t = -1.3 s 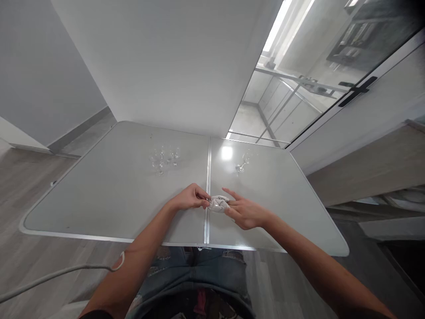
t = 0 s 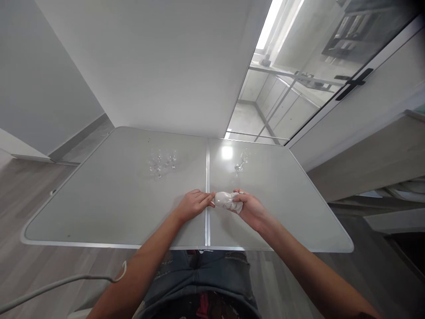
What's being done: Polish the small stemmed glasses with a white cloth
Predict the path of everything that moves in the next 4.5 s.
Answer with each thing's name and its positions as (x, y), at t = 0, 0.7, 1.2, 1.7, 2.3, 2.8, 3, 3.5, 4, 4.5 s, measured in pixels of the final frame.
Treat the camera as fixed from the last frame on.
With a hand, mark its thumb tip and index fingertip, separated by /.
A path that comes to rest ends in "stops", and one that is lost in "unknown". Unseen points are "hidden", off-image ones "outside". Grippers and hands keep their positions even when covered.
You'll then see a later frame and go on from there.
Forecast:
white cloth: (229, 201) (227, 199) (220, 200) (219, 194) (218, 187) (211, 184) (204, 190) (201, 199) (204, 197) (206, 195)
small clear stemmed glass: (220, 199) (219, 199) (215, 202) (213, 185) (215, 195) (204, 183) (199, 179) (197, 183) stops
left hand: (210, 202)/(217, 195) (214, 204)/(215, 197) (212, 204)/(209, 207) (208, 191)/(206, 191) (212, 200)/(208, 200) (203, 186)/(201, 174) (195, 182)/(197, 172) stops
right hand: (233, 201)/(237, 198) (235, 201)/(239, 199) (233, 214)/(221, 207) unknown

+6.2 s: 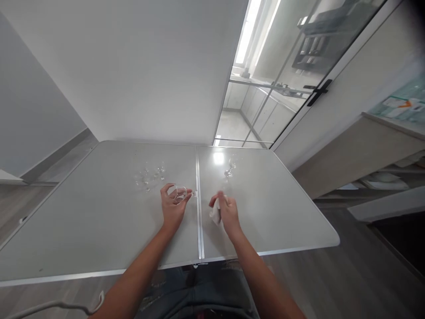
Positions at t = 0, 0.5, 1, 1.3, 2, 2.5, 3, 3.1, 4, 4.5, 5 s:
white cloth: (216, 211) (200, 207) (251, 182) (246, 181) (254, 195) (240, 198) (203, 201) (203, 201) (210, 209) (203, 221) (211, 211)
small clear stemmed glass: (180, 194) (195, 199) (256, 174) (249, 168) (238, 170) stops
small clear stemmed glass: (147, 180) (147, 180) (147, 180) (147, 180) (147, 180) (147, 187) (191, 201) (194, 205) (202, 209) (199, 221) (204, 210)
left hand: (190, 194)/(175, 186) (198, 201)/(187, 190) (197, 197)/(192, 194) (196, 197)/(192, 195) (161, 194)/(157, 197) (155, 184)/(143, 180) (194, 209)/(188, 195) (196, 214)/(192, 199) (198, 215)/(198, 203) (196, 227)/(202, 221) (201, 219)/(200, 203)
right hand: (219, 194)/(213, 203) (197, 205)/(195, 206) (246, 178)/(246, 182) (241, 173)/(242, 175) (250, 184)/(252, 188) (248, 190)/(244, 192) (201, 207)/(198, 193) (203, 204)/(201, 191) (211, 200)/(208, 191) (213, 231)/(192, 238) (214, 207)/(208, 198)

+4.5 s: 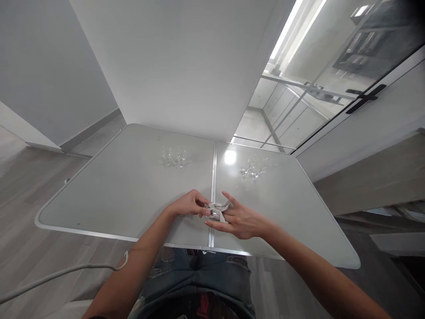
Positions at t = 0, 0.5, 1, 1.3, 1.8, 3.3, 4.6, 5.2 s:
white cloth: (218, 212) (226, 204) (224, 197) (240, 190) (222, 186) (202, 187) hidden (208, 200)
small clear stemmed glass: (214, 211) (218, 202) (218, 198) (219, 196) (218, 189) (194, 177) (200, 181) (200, 181)
left hand: (211, 216)/(215, 212) (214, 210)/(216, 195) (214, 207)/(217, 201) (210, 202)/(212, 201) (211, 199)/(209, 203) (197, 185)/(205, 180) (199, 184)/(201, 175) (198, 183)/(200, 175)
right hand: (227, 223)/(207, 225) (230, 201)/(224, 191) (234, 208)/(222, 195) (239, 196)/(234, 178) (231, 188)/(221, 180) (199, 200)/(199, 184) unknown

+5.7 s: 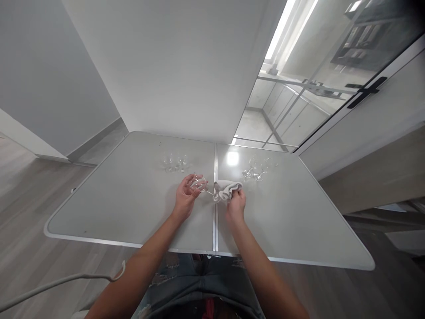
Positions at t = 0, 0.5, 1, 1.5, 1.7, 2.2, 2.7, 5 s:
white cloth: (226, 191) (216, 198) (212, 201) (213, 198) (220, 195) (221, 206) (216, 201) (290, 219)
small clear stemmed glass: (200, 185) (195, 185) (194, 185) (196, 185) (197, 185) (196, 183) (204, 187) (274, 171)
left hand: (199, 190)/(196, 176) (199, 191)/(191, 175) (199, 191)/(190, 175) (199, 192)/(191, 176) (200, 193)/(192, 176) (197, 192)/(190, 175) (206, 198)/(197, 179) (176, 167)/(164, 161)
right hand: (229, 185)/(226, 187) (222, 195)/(221, 193) (222, 198)/(221, 196) (222, 198)/(221, 197) (223, 199)/(224, 197) (229, 203)/(230, 197) (211, 200)/(212, 191) (287, 201)/(290, 200)

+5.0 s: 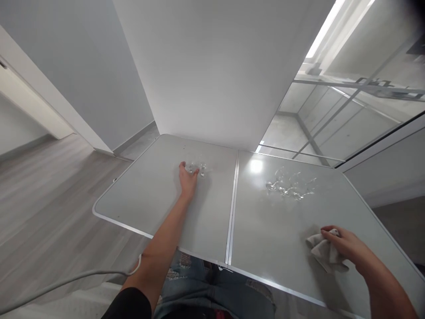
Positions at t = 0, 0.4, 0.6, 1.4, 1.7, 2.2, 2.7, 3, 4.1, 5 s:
white cloth: (326, 249) (286, 230) (281, 219) (245, 216) (247, 217) (251, 220) (250, 220) (255, 221) (245, 203) (236, 203)
small clear stemmed glass: (191, 169) (184, 166) (214, 184) (239, 215) (237, 218) (244, 216) (241, 223) (246, 216) (240, 203) (232, 199)
left hand: (198, 170)/(187, 163) (193, 166)/(184, 159) (220, 189)/(211, 176) (235, 218)/(241, 206) (236, 226)/(241, 210) (234, 216)/(242, 205) (240, 231)/(242, 230) (237, 216)/(245, 206) (236, 207)/(234, 218) (228, 200)/(227, 210)
right hand: (324, 227)/(328, 226) (303, 223)/(298, 224) (294, 218)/(298, 223) (254, 224)/(256, 220) (259, 236)/(262, 243) (262, 221)/(269, 220) (261, 240)/(264, 247) (264, 222)/(271, 219) (252, 212)/(251, 202) (244, 209)/(237, 201)

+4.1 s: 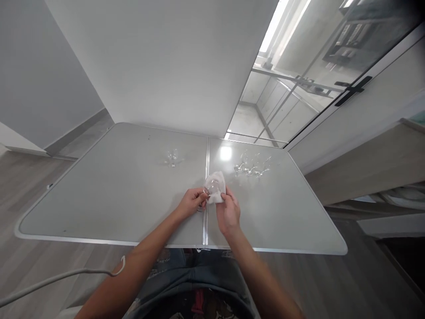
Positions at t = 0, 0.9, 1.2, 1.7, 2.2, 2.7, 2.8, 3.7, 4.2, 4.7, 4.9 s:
white cloth: (216, 188) (207, 189) (207, 189) (208, 199) (197, 203) (199, 199) (200, 201) (204, 196) (205, 193) (209, 193) (202, 196)
small clear stemmed glass: (211, 188) (203, 186) (201, 183) (200, 184) (194, 184) (192, 184) (193, 184) (184, 181) stops
left hand: (208, 193)/(207, 203) (200, 188)/(200, 198) (200, 188)/(203, 197) (203, 188)/(199, 182) (197, 185)/(194, 176) (196, 185)/(193, 175) (195, 185)/(193, 175) (190, 186)/(177, 172) stops
right hand: (223, 195)/(221, 186) (215, 193)/(209, 187) (206, 194)/(208, 190) (206, 195)/(205, 190) (200, 198)/(196, 195) (203, 194)/(198, 196) (203, 193)/(199, 196) (210, 200)/(208, 198) (209, 198)/(209, 194) (211, 198)/(212, 194) (208, 200)/(208, 198)

